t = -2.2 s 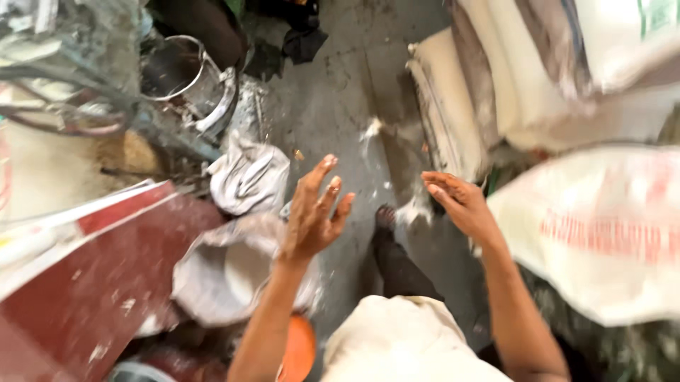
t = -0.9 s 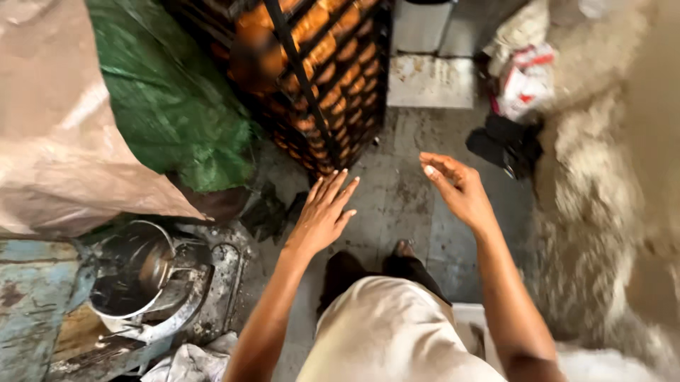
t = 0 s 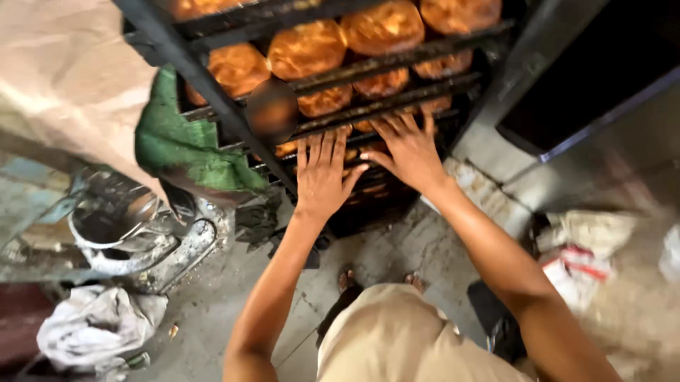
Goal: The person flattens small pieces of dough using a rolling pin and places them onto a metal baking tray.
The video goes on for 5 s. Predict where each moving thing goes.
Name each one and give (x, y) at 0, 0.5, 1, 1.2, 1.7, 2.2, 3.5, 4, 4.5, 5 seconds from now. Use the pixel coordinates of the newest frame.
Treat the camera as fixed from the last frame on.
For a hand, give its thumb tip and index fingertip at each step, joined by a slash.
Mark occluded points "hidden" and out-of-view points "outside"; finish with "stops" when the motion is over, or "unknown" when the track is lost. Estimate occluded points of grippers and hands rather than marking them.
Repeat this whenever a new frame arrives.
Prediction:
left hand: (364, 165)/(341, 127) (375, 167)/(344, 130) (365, 168)/(342, 132) (360, 196)/(338, 164) (366, 255)/(344, 229) (339, 315)/(323, 288) outside outside outside unknown
right hand: (365, 154)/(376, 119) (383, 162)/(383, 139) (380, 156)/(381, 139) (393, 175)/(394, 159) (409, 223)/(405, 200) (399, 271)/(391, 245) outside outside outside outside

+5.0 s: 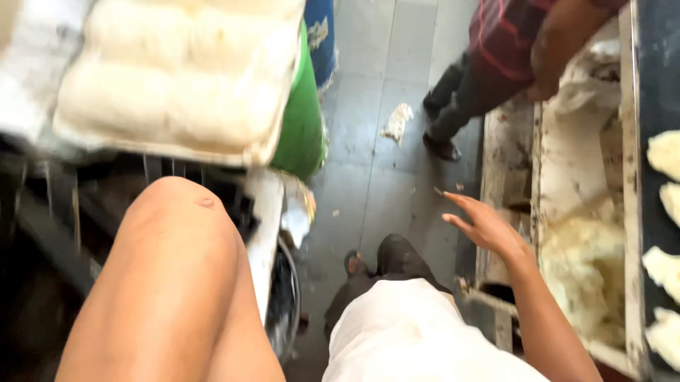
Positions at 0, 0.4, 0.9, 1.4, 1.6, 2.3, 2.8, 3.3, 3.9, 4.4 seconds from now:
left hand: (380, 198)/(380, 167) outside outside outside outside outside outside outside outside outside
right hand: (445, 218)/(447, 192) (422, 41)/(423, 27) outside outside outside outside outside outside outside outside

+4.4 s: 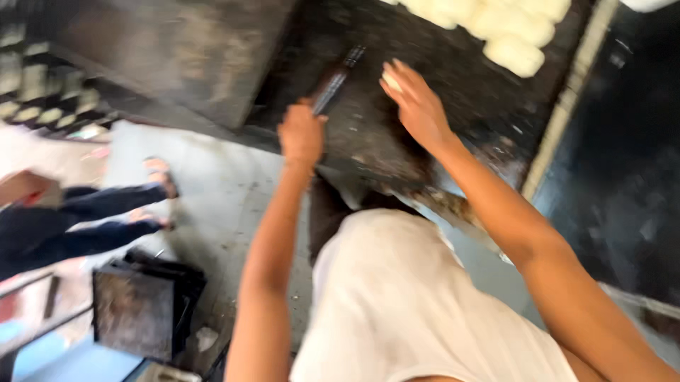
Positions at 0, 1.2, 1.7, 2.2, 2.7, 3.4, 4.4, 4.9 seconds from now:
dark wooden rolling pin: (327, 93) (336, 98) (336, 99) (391, 119) (367, 125) (344, 100) (353, 71) (355, 81)
small white dough piece: (393, 83) (409, 116) (404, 118) (400, 107) (400, 107) (224, 105) stops
small white dough piece: (501, 51) (501, 51) (501, 51) (501, 51) (501, 51) (501, 51) (497, 33) (410, 67)
left hand: (323, 119)/(303, 103) (324, 129)/(309, 106) (330, 126)/(311, 103) (381, 135)/(373, 103) (357, 135)/(347, 113) (338, 121)/(329, 96) (349, 93)/(328, 77) (352, 98)/(333, 77)
right hand: (404, 108)/(384, 91) (395, 77)/(435, 23) (378, 142)/(401, 100) (424, 108)/(423, 103) (422, 105)/(431, 89) (239, 108)/(226, 101) (491, 52)/(495, 30) (413, 76)/(401, 62)

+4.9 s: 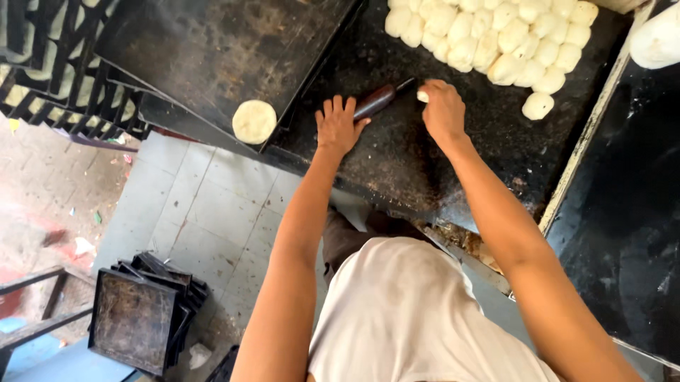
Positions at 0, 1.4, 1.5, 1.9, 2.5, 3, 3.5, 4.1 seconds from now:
dark wooden rolling pin: (372, 104) (357, 103) (352, 103) (372, 116) (363, 106) (363, 87) stops
small white dough piece: (425, 94) (397, 134) (395, 133) (264, 70) (275, 74) stops
small white dough piece: (538, 106) (538, 106) (538, 106) (538, 106) (538, 106) (436, 101) (428, 111) (432, 113)
left hand: (368, 120)/(351, 99) (355, 125)/(342, 107) (349, 121)/(332, 107) (348, 132)/(339, 116) (353, 121)/(341, 103) (359, 108)/(340, 92) stops
right hand: (428, 104)/(417, 90) (412, 114)/(422, 107) (391, 119)/(399, 114) (277, 65)/(275, 72) (424, 88)/(431, 76) (440, 124)/(447, 92) (440, 118)/(439, 112) (485, 109)/(484, 107)

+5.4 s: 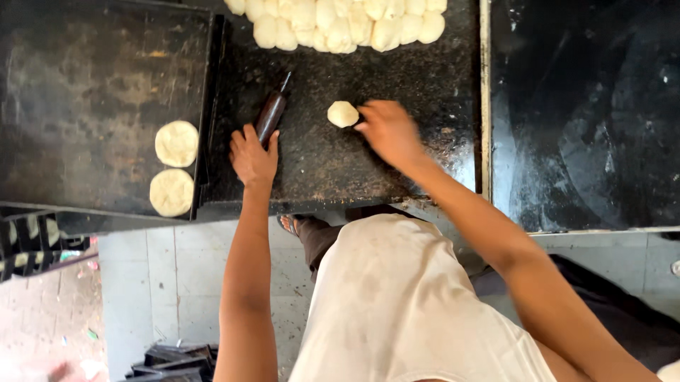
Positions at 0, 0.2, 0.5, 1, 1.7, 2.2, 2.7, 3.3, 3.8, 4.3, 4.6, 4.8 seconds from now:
dark wooden rolling pin: (270, 117) (275, 120) (276, 134) (302, 129) (275, 141) (275, 148) (279, 147) (268, 134) (266, 134) (307, 126) (311, 137) (289, 145)
small white dough piece: (342, 114) (327, 101) (309, 134) (305, 128) (305, 128) (155, 100) (175, 90) stops
small white dough piece: (266, 32) (266, 32) (266, 32) (266, 32) (266, 32) (266, 32) (260, 28) (326, 124) (310, 131) (177, 46) stops
left hand: (276, 133)/(250, 128) (278, 139)/(253, 132) (280, 152)/(255, 145) (304, 145)/(280, 132) (284, 160)/(264, 144) (276, 159)/(254, 144) (277, 162)/(261, 145) (271, 150)/(247, 141) (269, 154)/(242, 144) (305, 134)/(282, 116) (315, 152)/(295, 130) (289, 157)/(268, 142)
right hand: (368, 128)/(371, 113) (336, 114)/(322, 93) (312, 155)/(305, 118) (311, 94)/(311, 89) (320, 105)/(324, 88) (179, 98)/(184, 100) (230, 62)/(228, 46) (327, 148)/(335, 117) (314, 149)/(298, 116) (321, 87)/(319, 82) (335, 109)/(333, 104) (328, 112)/(332, 96)

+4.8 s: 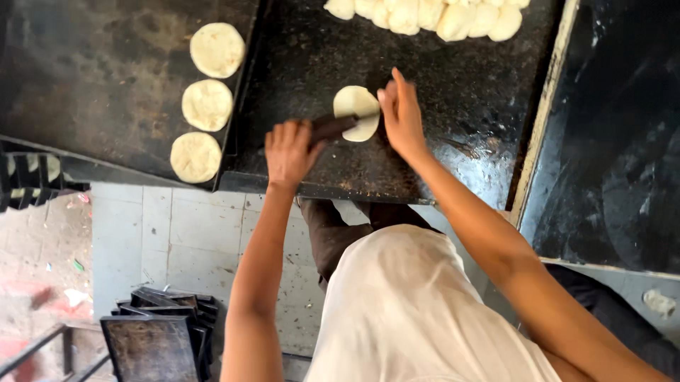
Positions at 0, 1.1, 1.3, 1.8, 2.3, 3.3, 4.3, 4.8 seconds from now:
dark wooden rolling pin: (327, 129) (311, 119) (305, 116) (296, 110) (296, 99) (310, 123) (317, 122) (301, 117)
small white dough piece: (340, 7) outside outside (355, 77) (353, 111) (350, 111) (144, 135) (146, 137)
left hand: (325, 142)/(306, 122) (302, 141)/(282, 123) (301, 138)/(280, 121) (297, 133)/(273, 118) (302, 117)/(275, 103) (312, 138)/(290, 121) (309, 145)/(303, 120) (297, 138)/(275, 123)
right hand: (376, 102)/(384, 85) (332, 21)/outside (358, 31)/(347, 7) (364, 93)/(350, 73) (331, 149)/(338, 101) (368, 87)/(372, 67) (166, 151)/(163, 148) (386, 3)/outside

